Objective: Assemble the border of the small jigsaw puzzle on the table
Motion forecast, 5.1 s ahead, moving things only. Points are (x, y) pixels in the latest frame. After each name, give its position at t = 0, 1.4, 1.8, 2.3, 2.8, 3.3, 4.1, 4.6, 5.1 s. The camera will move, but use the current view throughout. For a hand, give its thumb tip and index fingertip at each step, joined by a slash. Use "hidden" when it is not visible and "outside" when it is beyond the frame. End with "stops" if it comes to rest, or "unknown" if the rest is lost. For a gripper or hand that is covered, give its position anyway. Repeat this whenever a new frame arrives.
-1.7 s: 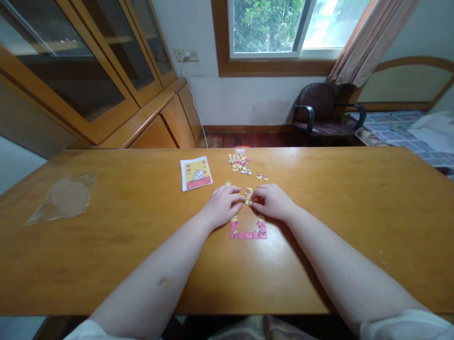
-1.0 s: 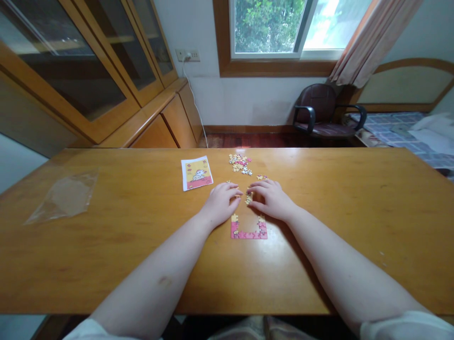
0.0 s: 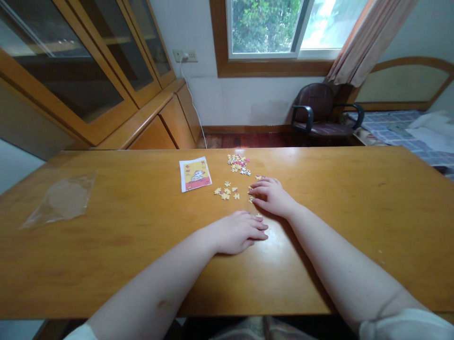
yellow puzzle piece: (236, 195) (236, 195) (236, 195) (236, 195) (236, 195) (236, 195) (233, 200) (228, 201) (224, 200)
left hand: (258, 242)/(270, 243) (221, 191)/(225, 190) (226, 198)/(223, 193) (226, 198)/(226, 195) (227, 199)/(224, 196) (232, 200)/(235, 190) (233, 203)/(232, 205) (228, 201)/(228, 200) (224, 195)/(224, 195)
right hand: (253, 200)/(249, 195) (271, 176)/(266, 181) (271, 175)/(270, 185) (269, 176)/(268, 185) (267, 177)/(267, 186) (251, 202)/(248, 191) (274, 177)/(270, 177) (272, 181)/(268, 183) (271, 181)/(269, 180)

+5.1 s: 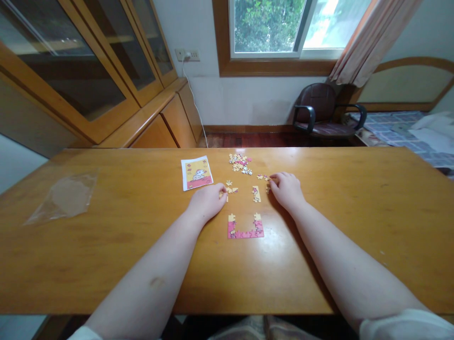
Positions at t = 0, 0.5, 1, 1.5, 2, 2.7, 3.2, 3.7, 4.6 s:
left hand: (225, 194)/(225, 194) (226, 192)/(227, 193) (226, 192)/(226, 193) (227, 192)/(227, 194) (227, 192)/(228, 194) (218, 190)/(219, 187) (216, 191)/(215, 190) (222, 190)/(220, 192) (236, 202)/(236, 202)
right hand: (272, 180)/(270, 180) (278, 181)/(269, 179) (273, 181)/(271, 182) (260, 187)/(259, 175) (266, 182)/(262, 181) (269, 181)/(267, 184) stops

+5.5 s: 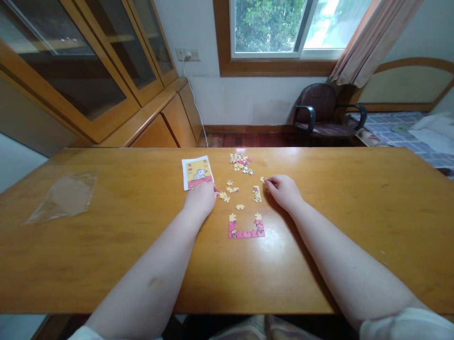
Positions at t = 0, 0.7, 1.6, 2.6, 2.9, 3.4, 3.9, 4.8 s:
yellow and pink puzzle piece: (217, 192) (216, 194) (237, 192) stops
left hand: (217, 194)/(216, 193) (215, 195)/(214, 195) (234, 192)/(236, 192) (234, 193)/(236, 193) (235, 194)/(238, 195) (234, 194)/(237, 193) stops
right hand: (268, 182)/(265, 184) (267, 182)/(265, 185) (264, 185)/(261, 188) (264, 185)/(262, 188) (264, 185)/(262, 188) (272, 178)/(271, 184) (272, 178)/(271, 183) (246, 212)/(240, 210)

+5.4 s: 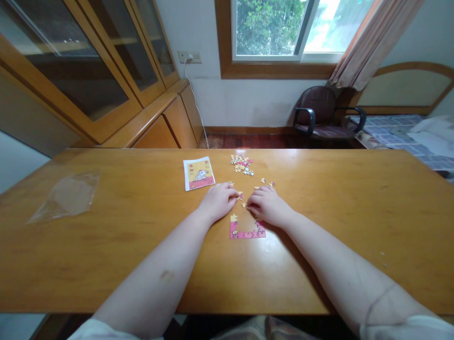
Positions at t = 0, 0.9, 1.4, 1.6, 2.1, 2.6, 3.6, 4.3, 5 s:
left hand: (237, 197)/(239, 198) (237, 198)/(238, 199) (237, 199)/(238, 199) (238, 202)/(239, 203) (240, 205)/(241, 206) (242, 206)/(242, 206) (236, 197)/(238, 196) (235, 194)/(238, 192) (225, 190)/(229, 190)
right hand: (247, 208)/(248, 207) (247, 208)/(248, 207) (246, 212)/(249, 208) (247, 210)/(249, 207) (248, 204)/(250, 203) (247, 204)/(249, 204) (259, 188)/(259, 192) (267, 181)/(267, 186) (271, 179)/(270, 183)

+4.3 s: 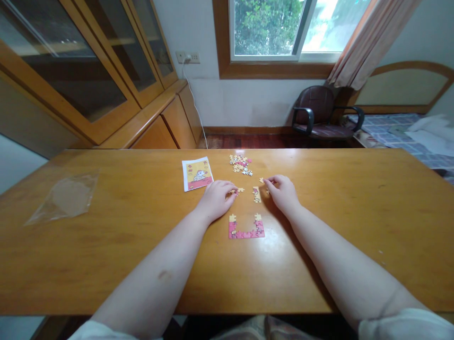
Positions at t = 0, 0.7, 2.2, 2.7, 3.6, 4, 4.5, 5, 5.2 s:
yellow puzzle piece: hidden hidden (226, 192) (241, 190) (245, 195) (251, 188) stops
left hand: (234, 194)/(237, 192) (224, 190)/(228, 190) (223, 193)/(224, 192) (240, 194)/(237, 194) (243, 196)/(242, 194) (241, 195)/(243, 188) (246, 205)/(246, 190) stops
right hand: (265, 181)/(266, 185) (270, 178)/(269, 183) (268, 179)/(267, 183) (254, 191)/(253, 189) (250, 195)/(250, 197) (257, 188)/(257, 190) (256, 187)/(256, 188) (262, 190)/(256, 192) (262, 190)/(256, 192)

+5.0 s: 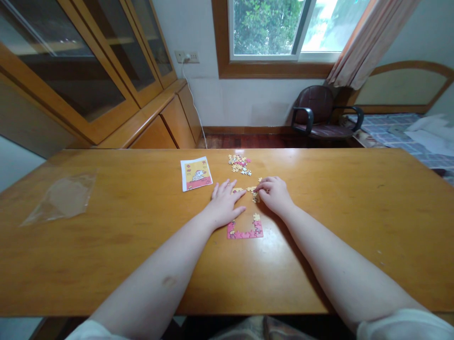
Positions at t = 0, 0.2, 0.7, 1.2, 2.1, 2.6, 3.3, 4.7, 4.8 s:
left hand: (244, 208)/(245, 192) (244, 208)/(245, 191) (245, 208)/(248, 193) (245, 208)/(247, 192) (245, 208)/(246, 191) (245, 208)/(245, 190) (235, 194)/(236, 187) (220, 197)/(221, 198) (223, 199)/(225, 197)
right hand: (261, 190)/(255, 193) (261, 190)/(255, 192) (260, 189)/(254, 191) (260, 190)/(253, 191) (254, 193)/(254, 193) stops

